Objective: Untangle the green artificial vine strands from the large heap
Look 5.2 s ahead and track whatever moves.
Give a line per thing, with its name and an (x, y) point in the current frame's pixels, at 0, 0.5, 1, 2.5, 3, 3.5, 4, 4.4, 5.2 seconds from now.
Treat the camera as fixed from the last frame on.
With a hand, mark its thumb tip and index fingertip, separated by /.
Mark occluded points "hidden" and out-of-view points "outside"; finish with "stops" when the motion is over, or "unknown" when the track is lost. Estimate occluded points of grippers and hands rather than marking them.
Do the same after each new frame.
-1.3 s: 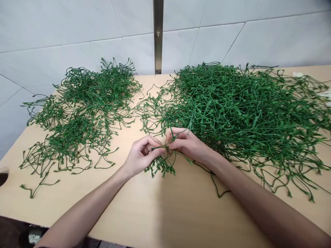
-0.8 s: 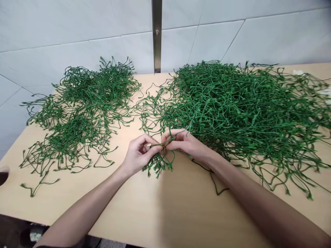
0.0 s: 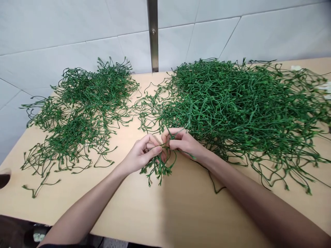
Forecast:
small bunch of green vine strands: (157, 164) (147, 160) (154, 159) (155, 156) (158, 158) (157, 158) (150, 157) (153, 156) (157, 157)
left hand: (164, 149)/(157, 150) (157, 144)/(150, 143) (158, 141)/(154, 141) (157, 141)/(153, 141) (162, 147)/(158, 147) (163, 147)/(157, 149) (156, 140)/(151, 146) (157, 141)/(152, 142) (159, 142)/(154, 143)
right hand: (169, 148)/(167, 145) (169, 144)/(171, 146) (158, 149)/(160, 144) (169, 137)/(164, 142) (166, 147)/(165, 144) (167, 149)/(167, 145) (163, 150)/(166, 150) (157, 148)/(157, 142) (158, 147)/(161, 140)

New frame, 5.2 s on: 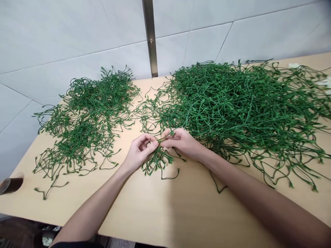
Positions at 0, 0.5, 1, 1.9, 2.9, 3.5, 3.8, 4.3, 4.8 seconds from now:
left hand: (159, 143)/(155, 144) (159, 143)/(156, 148) (160, 143)/(156, 148) (161, 145)/(156, 149) (159, 142)/(153, 146) (160, 142)/(153, 145) (158, 140)/(151, 144) (162, 147)/(157, 151) (162, 146)/(157, 150)
right hand: (159, 148)/(161, 141) (162, 146)/(164, 142) (164, 145)/(164, 141) (167, 147)/(166, 144) (159, 152)/(157, 141) (168, 140)/(167, 141) (170, 134)/(167, 139) (166, 148)/(165, 143) (166, 147)/(165, 143)

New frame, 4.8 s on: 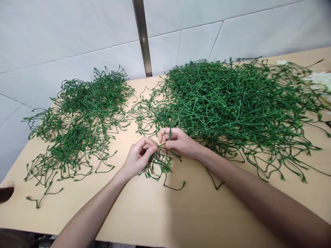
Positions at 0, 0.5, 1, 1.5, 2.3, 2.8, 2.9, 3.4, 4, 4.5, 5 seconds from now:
small bunch of green vine strands: (158, 161) (156, 162) (155, 160) (156, 162) (159, 166) (156, 168) (157, 168) (152, 166) (151, 158) (146, 155) (153, 163)
left hand: (159, 146)/(154, 150) (158, 145)/(154, 150) (157, 144)/(153, 148) (157, 145)/(154, 149) (161, 149)/(162, 158) (162, 150)/(160, 160) (162, 150)/(161, 160) (156, 144)/(155, 157) (148, 136)/(151, 139) (148, 139)/(148, 132) (160, 153)/(156, 138)
right hand: (163, 147)/(162, 143) (164, 149)/(165, 146) (165, 146)/(158, 141) (161, 149)/(159, 139) (163, 149)/(160, 144) (162, 152)/(165, 148) (161, 152)/(164, 148) (161, 153)/(165, 149) (154, 153)/(157, 147) (158, 146)/(156, 148) (156, 153)/(159, 143)

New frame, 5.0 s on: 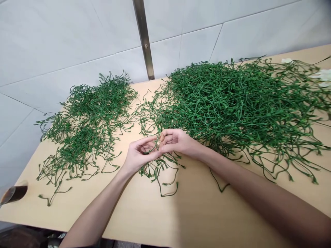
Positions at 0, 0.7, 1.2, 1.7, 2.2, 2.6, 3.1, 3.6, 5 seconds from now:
long green vine strand: hidden hidden hidden hidden hidden (179, 168) (200, 192) stops
left hand: (163, 153)/(160, 139) (160, 152)/(152, 141) (164, 150)/(157, 151) (162, 146)/(159, 150) (161, 144)/(159, 156) (161, 144)/(158, 154) (157, 141)/(156, 150) (158, 141)/(154, 143) (157, 143)/(157, 146)
right hand: (159, 153)/(162, 143) (158, 151)/(160, 148) (161, 150)/(165, 149) (164, 148)/(163, 145) (164, 150)/(162, 143) (166, 149)/(162, 144) (158, 149)/(161, 140) (160, 146)/(160, 139) (156, 147)/(161, 154)

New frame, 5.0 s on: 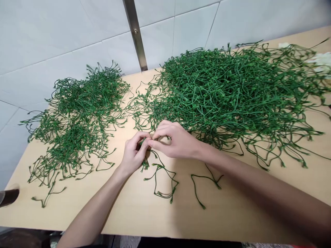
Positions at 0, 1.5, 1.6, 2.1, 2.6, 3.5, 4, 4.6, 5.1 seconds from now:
small bunch of green vine strands: (147, 153) (151, 155) (151, 155) (129, 145) (136, 146) (150, 147) (152, 149) (156, 148) (162, 153)
bent green vine strand: (159, 196) (159, 196) (159, 196) (156, 193) (164, 148) (166, 150) hidden hidden hidden
left hand: (150, 138)/(151, 141) (154, 140)/(151, 143) (155, 140)/(151, 144) (114, 119)/(119, 124) (125, 128)/(123, 126) (146, 140)/(135, 126) (150, 141)/(149, 141) (149, 141)/(149, 144) (154, 147)/(155, 149)
right hand: (149, 142)/(155, 149) (158, 142)/(148, 142) (159, 142)/(148, 143) (162, 205)/(145, 197) (159, 137)/(159, 139) (150, 137)/(163, 144) (150, 145)/(148, 142) (150, 146)/(149, 142) (159, 147)/(158, 139)

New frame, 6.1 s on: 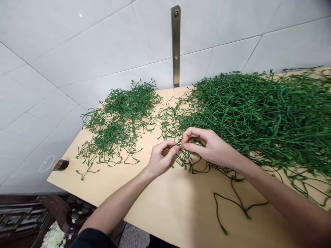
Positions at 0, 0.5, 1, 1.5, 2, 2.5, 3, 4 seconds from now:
small bunch of green vine strands: (185, 156) (186, 158) (190, 156) (184, 156) (182, 161) (181, 163) (182, 163) (182, 154)
left hand: (180, 147)/(179, 150) (181, 147)/(176, 144) (179, 146)/(178, 144) (177, 146)/(175, 149) (178, 147)/(177, 151) (178, 148)/(174, 156) (178, 148)/(177, 151) (175, 143)/(173, 142)
right hand: (184, 145)/(185, 147) (183, 152)/(184, 145) (186, 147)/(185, 139) (178, 148)/(180, 145) (182, 148)/(177, 145) (182, 149)/(177, 147) (182, 148)/(176, 142) (186, 144)/(185, 144)

